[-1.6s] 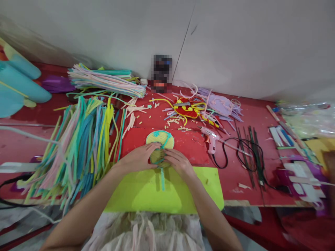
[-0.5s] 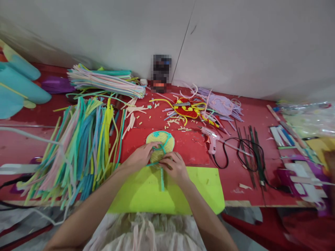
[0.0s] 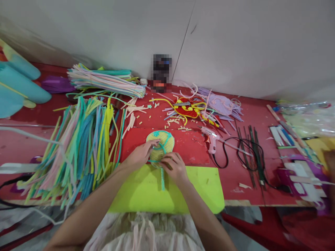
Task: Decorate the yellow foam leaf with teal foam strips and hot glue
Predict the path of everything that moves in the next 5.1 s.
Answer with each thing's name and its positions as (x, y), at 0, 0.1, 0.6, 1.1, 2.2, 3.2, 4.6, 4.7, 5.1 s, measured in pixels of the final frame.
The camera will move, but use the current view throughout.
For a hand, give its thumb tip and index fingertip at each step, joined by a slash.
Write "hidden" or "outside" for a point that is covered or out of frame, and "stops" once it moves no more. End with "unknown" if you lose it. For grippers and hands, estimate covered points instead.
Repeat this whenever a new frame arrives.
right hand: (162, 163)/(161, 162) (162, 163)/(162, 162) (163, 163)/(162, 162) (164, 165)/(162, 155) (163, 165)/(161, 151) (167, 165)/(164, 157) (165, 168)/(159, 164) (164, 168)/(159, 165) (164, 170)/(160, 161)

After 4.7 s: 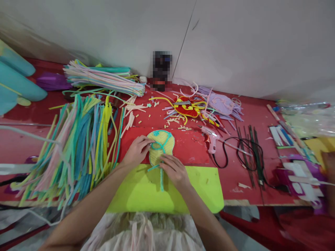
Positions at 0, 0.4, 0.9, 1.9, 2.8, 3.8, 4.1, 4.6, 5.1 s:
right hand: (164, 168)/(158, 165) (164, 170)/(160, 161) (164, 177)/(163, 163) (163, 177)/(160, 164) (162, 177)/(167, 159) (157, 182)/(159, 162) stops

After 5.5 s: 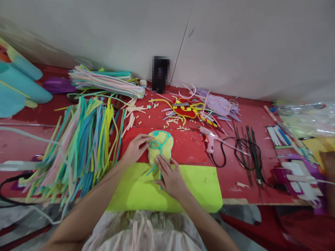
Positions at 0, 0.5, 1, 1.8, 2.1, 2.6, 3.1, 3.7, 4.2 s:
yellow foam leaf with teal stem: (160, 148) (160, 148) (160, 148) (162, 148) (163, 147) (177, 134) (185, 122) (165, 127) (165, 127)
teal foam strip: (159, 144) (159, 145) (160, 145) (161, 146) (163, 145) (177, 133) hidden hidden hidden
left hand: (149, 143)/(154, 139) (149, 145)/(155, 141) (143, 147)/(154, 142) (147, 143)/(157, 141) (150, 141)/(159, 139) (159, 126)/(170, 120) (146, 111)/(163, 110) (151, 120)/(162, 118) (149, 119)/(161, 117)
right hand: (155, 180)/(157, 160) (156, 180)/(157, 160) (167, 171)/(157, 161) (165, 170)/(158, 159) (168, 169)/(161, 158) (188, 151)/(185, 145) (196, 142)/(194, 136) (171, 145)/(171, 140) (171, 146)/(171, 140)

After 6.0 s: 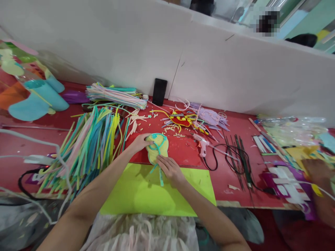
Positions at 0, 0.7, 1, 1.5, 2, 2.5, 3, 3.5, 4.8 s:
left hand: (154, 143)/(155, 136) (153, 158)/(156, 146) (152, 157)/(155, 144) (149, 155)/(155, 145) (148, 156)/(154, 145) (145, 150)/(149, 141) (144, 149)/(147, 143) (145, 150)/(149, 142) (148, 153)/(152, 145)
right hand: (163, 167)/(155, 160) (162, 169)/(157, 160) (166, 167)/(160, 159) (162, 157)/(160, 155) (159, 152)/(159, 154) stops

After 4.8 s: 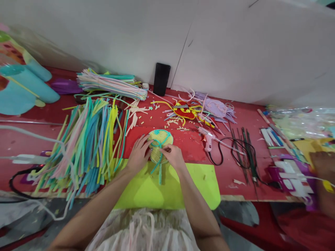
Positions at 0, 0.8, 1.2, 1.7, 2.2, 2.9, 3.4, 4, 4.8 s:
left hand: (150, 149)/(154, 141) (150, 148)/(154, 140) (150, 149)/(153, 140) (150, 149)/(153, 140) (148, 145)/(150, 138) (157, 153)/(155, 151) (161, 146)/(157, 145) (159, 132)/(161, 134) (166, 135)/(166, 134)
right hand: (160, 149)/(162, 152) (166, 145)/(166, 149) (170, 137)/(172, 131) (172, 139)/(171, 141) (172, 145)/(171, 143) (172, 148)/(172, 146) (166, 143)/(166, 144) (165, 142)/(164, 143) (164, 143)/(164, 146)

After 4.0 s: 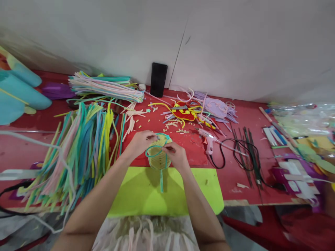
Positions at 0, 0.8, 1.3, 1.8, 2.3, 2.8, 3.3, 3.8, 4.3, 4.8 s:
left hand: (157, 138)/(159, 140) (164, 139)/(165, 138) (165, 140)/(164, 140) (164, 141)/(163, 141) (163, 140)/(163, 142) (164, 139)/(164, 142) (165, 140)/(164, 139) (154, 147)/(156, 142) (152, 152)/(154, 145) (153, 158)/(155, 150)

